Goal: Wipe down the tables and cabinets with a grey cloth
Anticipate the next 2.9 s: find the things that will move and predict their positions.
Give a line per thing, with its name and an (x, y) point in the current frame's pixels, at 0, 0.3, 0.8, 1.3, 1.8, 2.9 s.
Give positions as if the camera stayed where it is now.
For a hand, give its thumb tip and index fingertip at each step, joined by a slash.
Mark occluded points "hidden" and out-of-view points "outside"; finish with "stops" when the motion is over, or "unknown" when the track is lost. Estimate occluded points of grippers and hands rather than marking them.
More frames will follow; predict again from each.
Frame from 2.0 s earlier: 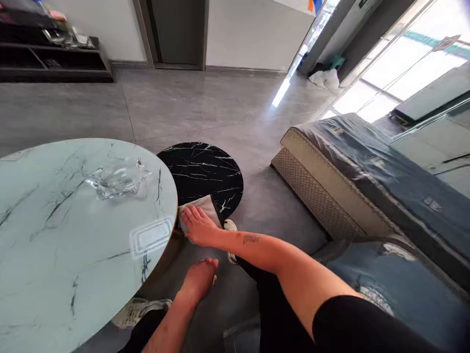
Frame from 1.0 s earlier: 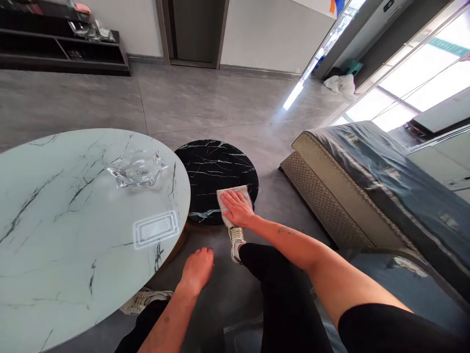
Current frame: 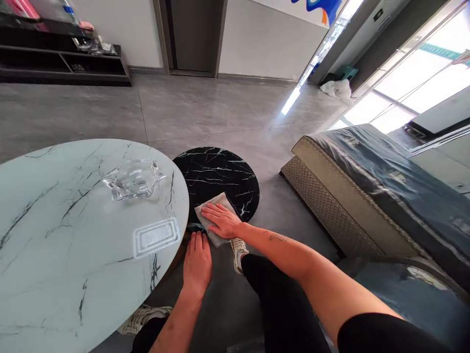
grey cloth: (217, 218) (210, 211) (191, 163) (222, 155) (248, 177) (206, 219)
left hand: (201, 252)/(204, 236) (202, 248)/(204, 233) (209, 237)/(206, 226) (209, 236)/(206, 227) (208, 235)/(207, 225) (212, 302)/(217, 285)
right hand: (208, 230)/(200, 214) (199, 220)/(193, 204) (180, 169)/(176, 160) (212, 148)/(217, 147) (244, 167)/(252, 167) (185, 236)/(192, 209)

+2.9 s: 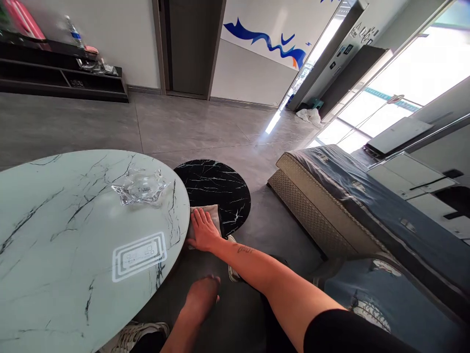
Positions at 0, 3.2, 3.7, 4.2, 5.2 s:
grey cloth: (205, 224) (118, 293) (124, 278) (21, 298) outside
left hand: (213, 301)/(217, 286) outside outside outside outside
right hand: (186, 240)/(192, 214) (142, 337)/(141, 298) (119, 300)/(120, 268) outside outside

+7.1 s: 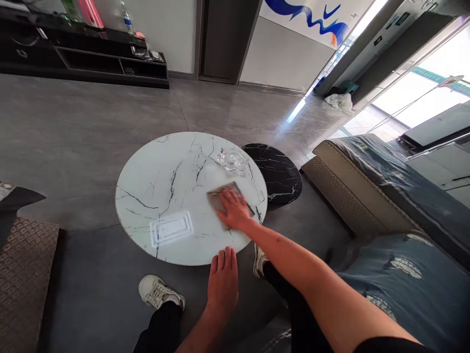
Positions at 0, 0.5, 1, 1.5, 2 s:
grey cloth: (229, 204) (216, 202) (193, 203) (232, 204) (183, 210)
right hand: (217, 212)/(220, 195) (198, 206)/(205, 189) (179, 207)/(178, 192) (218, 205)/(222, 192) (165, 221)/(165, 201)

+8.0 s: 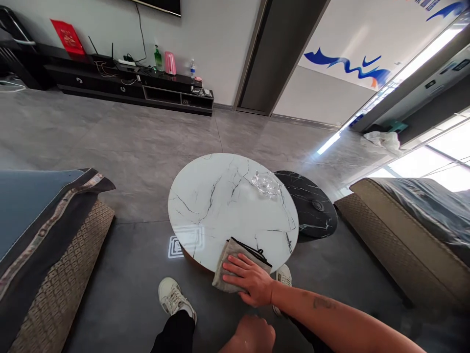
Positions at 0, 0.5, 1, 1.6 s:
grey cloth: (240, 267) (198, 231) (202, 245) (289, 226)
right hand: (245, 294)/(220, 278) (183, 245)/(178, 227) (190, 264)/(182, 246) (282, 229)/(280, 215)

